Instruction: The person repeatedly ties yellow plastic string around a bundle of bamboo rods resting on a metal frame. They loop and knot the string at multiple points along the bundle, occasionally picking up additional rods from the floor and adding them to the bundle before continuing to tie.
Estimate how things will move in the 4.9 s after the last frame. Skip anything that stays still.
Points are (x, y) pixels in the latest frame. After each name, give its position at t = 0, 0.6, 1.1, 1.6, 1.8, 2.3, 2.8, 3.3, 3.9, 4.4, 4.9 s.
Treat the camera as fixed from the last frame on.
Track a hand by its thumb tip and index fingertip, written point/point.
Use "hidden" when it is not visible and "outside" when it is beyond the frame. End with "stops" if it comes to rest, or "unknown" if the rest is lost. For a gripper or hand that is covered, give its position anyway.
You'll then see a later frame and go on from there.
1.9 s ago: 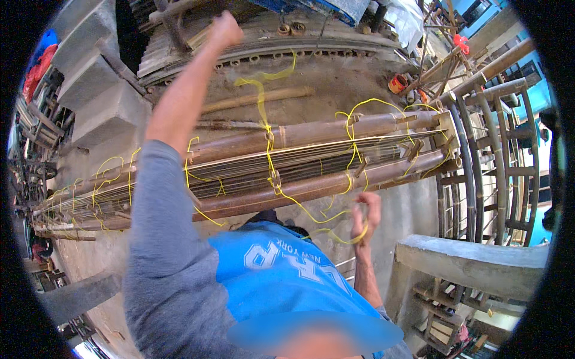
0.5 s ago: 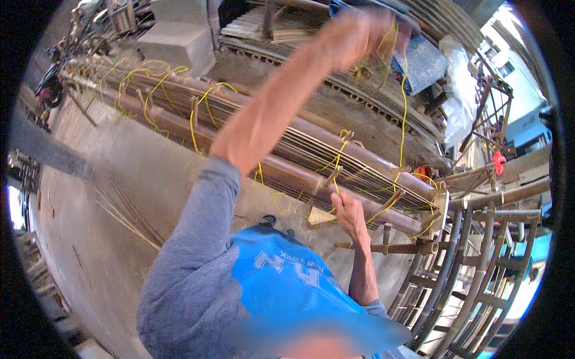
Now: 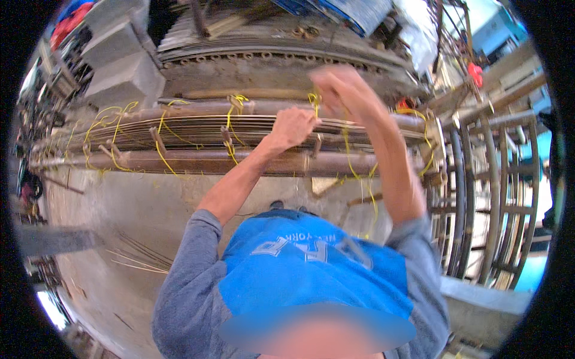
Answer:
yellow plastic string: (328, 117) (317, 135) (320, 124) (320, 124) (320, 124) (320, 124) (320, 124) (320, 124) hidden hidden hidden
yellow plastic string: (383, 136) (383, 136) (375, 148) (357, 115) (378, 126) (380, 136) (380, 136) (380, 136) hidden hidden hidden
yellow plastic string: (428, 144) (428, 144) (428, 144) (428, 144) (428, 144) (428, 148) (426, 125) (414, 141) (364, 102) hidden hidden
left hand: (319, 122)/(311, 123) (315, 99)/(304, 110) (373, 133)/(366, 124) (368, 121)/(359, 132) (377, 87)/(372, 99) (414, 143)/(408, 139) (407, 129)/(398, 134) (401, 101)/(396, 102) (209, 28)/(216, 32) (97, 175)/(88, 173) (124, 210)/(126, 209)
right hand: (320, 79)/(328, 95) (295, 183)/(298, 180) (386, 140)/(384, 144) (365, 151)/(363, 149) (352, 190)/(355, 188) (434, 119)/(432, 129) (426, 78)/(420, 82) (398, 191)/(397, 190) (291, 249)/(290, 246) (134, 249)/(134, 250) (52, 200)/(54, 200)

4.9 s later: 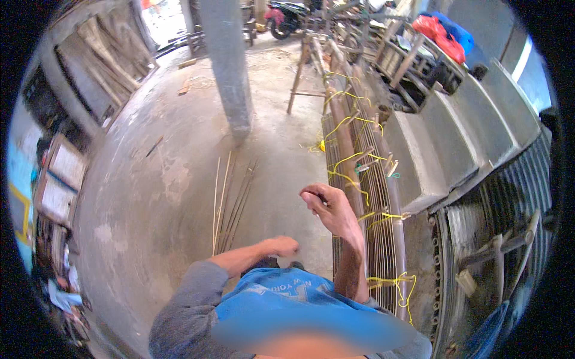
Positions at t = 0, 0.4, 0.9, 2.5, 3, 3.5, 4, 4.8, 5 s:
yellow plastic string: hidden (339, 73) (339, 73) (339, 73) (343, 70) (365, 65) (346, 72) (343, 70) (339, 77)
yellow plastic string: hidden (336, 90) (352, 97) (361, 91) (354, 95) stops
left hand: (290, 255)/(290, 253) (260, 142)/(261, 142) (360, 111)/(363, 113) (393, 59)/(395, 60) (348, 92)/(350, 94) (355, 101)/(353, 106) (378, 95)/(374, 98) (386, 92)/(385, 95) (384, 107)/(384, 108)
right hand: (304, 198)/(303, 196) (304, 121)/(306, 121) (349, 100)/(346, 105) (325, 84)/(328, 87) (336, 61)/(332, 67) (374, 80)/(369, 82) (322, 74)/(323, 77) (311, 105)/(305, 105) (307, 109)/(303, 106)

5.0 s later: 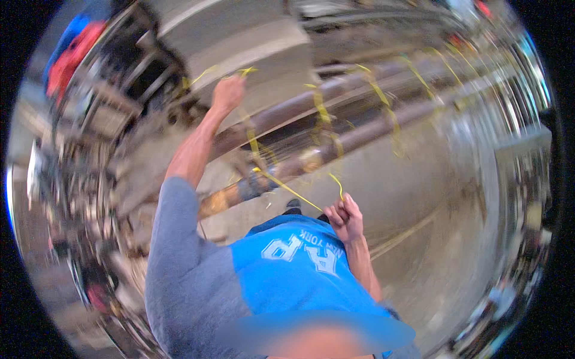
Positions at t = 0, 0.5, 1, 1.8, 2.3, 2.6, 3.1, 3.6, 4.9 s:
long thin bamboo rod: (404, 233) (404, 233) (439, 208) (517, 186) (491, 97) (450, 68) (442, 64) (385, 69) (415, 70)
left hand: (241, 85)/(238, 86) (341, 44)/(343, 30) (426, 76)/(442, 64) (422, 97)/(432, 75) (417, 148)/(414, 130) (368, 92)/(368, 88) (332, 77)/(328, 79) (349, 92)/(347, 91) (371, 72)/(360, 68)
right hand: (349, 195)/(345, 204) (398, 262)/(396, 259) (395, 233)/(395, 233) (462, 214)/(459, 217) (496, 76)/(495, 75) (460, 58)/(458, 57) (449, 53)/(450, 59) (402, 68)/(405, 70) (419, 93)/(419, 94)

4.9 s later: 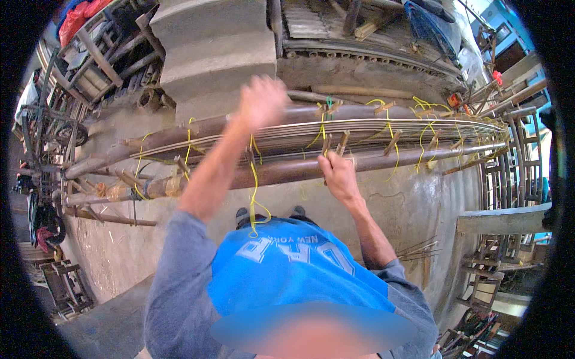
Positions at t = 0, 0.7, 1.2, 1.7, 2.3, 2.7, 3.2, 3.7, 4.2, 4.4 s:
yellow plastic string: (139, 162) (139, 162) (139, 162) (139, 162) (139, 162) (139, 162) (146, 131) (156, 154) (138, 146) (138, 165)
left hand: (287, 114)/(279, 107) (329, 87)/(323, 98) (192, 114)/(187, 115) (208, 139)/(207, 141) (214, 89)/(213, 89) (125, 127)/(131, 127) (158, 146)/(160, 154) (155, 146)/(156, 153) (154, 146)/(158, 150) (142, 143)/(148, 145)
right hand: (323, 151)/(327, 152) (302, 189)/(307, 186) (209, 187)/(213, 181) (184, 99)/(192, 108) (206, 228)/(209, 224) (164, 213)/(172, 210) (138, 92)/(150, 92) (140, 117)/(147, 123) (119, 140)/(120, 141) (142, 219)/(145, 217)

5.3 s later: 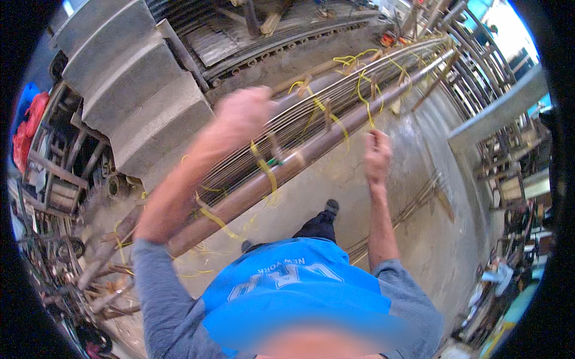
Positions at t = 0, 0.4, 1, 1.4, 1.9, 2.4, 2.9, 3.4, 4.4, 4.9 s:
yellow plastic string: (323, 108) (292, 94) (309, 108) (309, 119) stops
yellow plastic string: (364, 94) (389, 52) (389, 52) (375, 58) (353, 78) (373, 79) (419, 100) (374, 77) (374, 77) (368, 91)
left hand: (262, 106)/(255, 105) (295, 107)/(290, 117) (291, 78)/(285, 83) (352, 91)/(344, 87) (353, 100)/(349, 86) (351, 90)/(349, 84) (396, 120)/(392, 113) (392, 74)/(384, 72) (405, 69)/(400, 66) (369, 111)/(365, 112)
right hand: (360, 138)/(365, 138) (269, 81)/(274, 80) (353, 133)/(352, 130) (344, 33)/(345, 41) (384, 98)/(381, 93) (389, 92)/(391, 90) (478, 130)/(477, 128) (421, 128)/(418, 131) (396, 80)/(389, 65) (374, 110)/(366, 103)

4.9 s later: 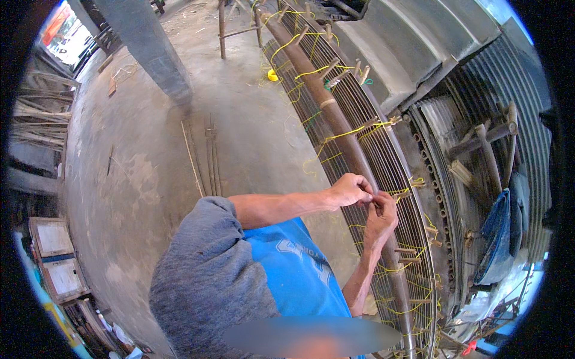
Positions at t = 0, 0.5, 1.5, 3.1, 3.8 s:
yellow plastic string: (394, 193) (388, 201) (416, 180) (411, 188) (411, 188)
yellow plastic string: (417, 253) (417, 253) (417, 253) (425, 238) (395, 248)
left hand: (371, 199)/(370, 195) (360, 195)/(363, 191) (406, 185)/(397, 184) (420, 238)/(415, 230) (435, 256)/(434, 249)
right hand: (372, 206)/(380, 194) (390, 220)/(385, 224) (431, 165)/(425, 169) (453, 217)/(451, 221) (416, 303)/(413, 304)

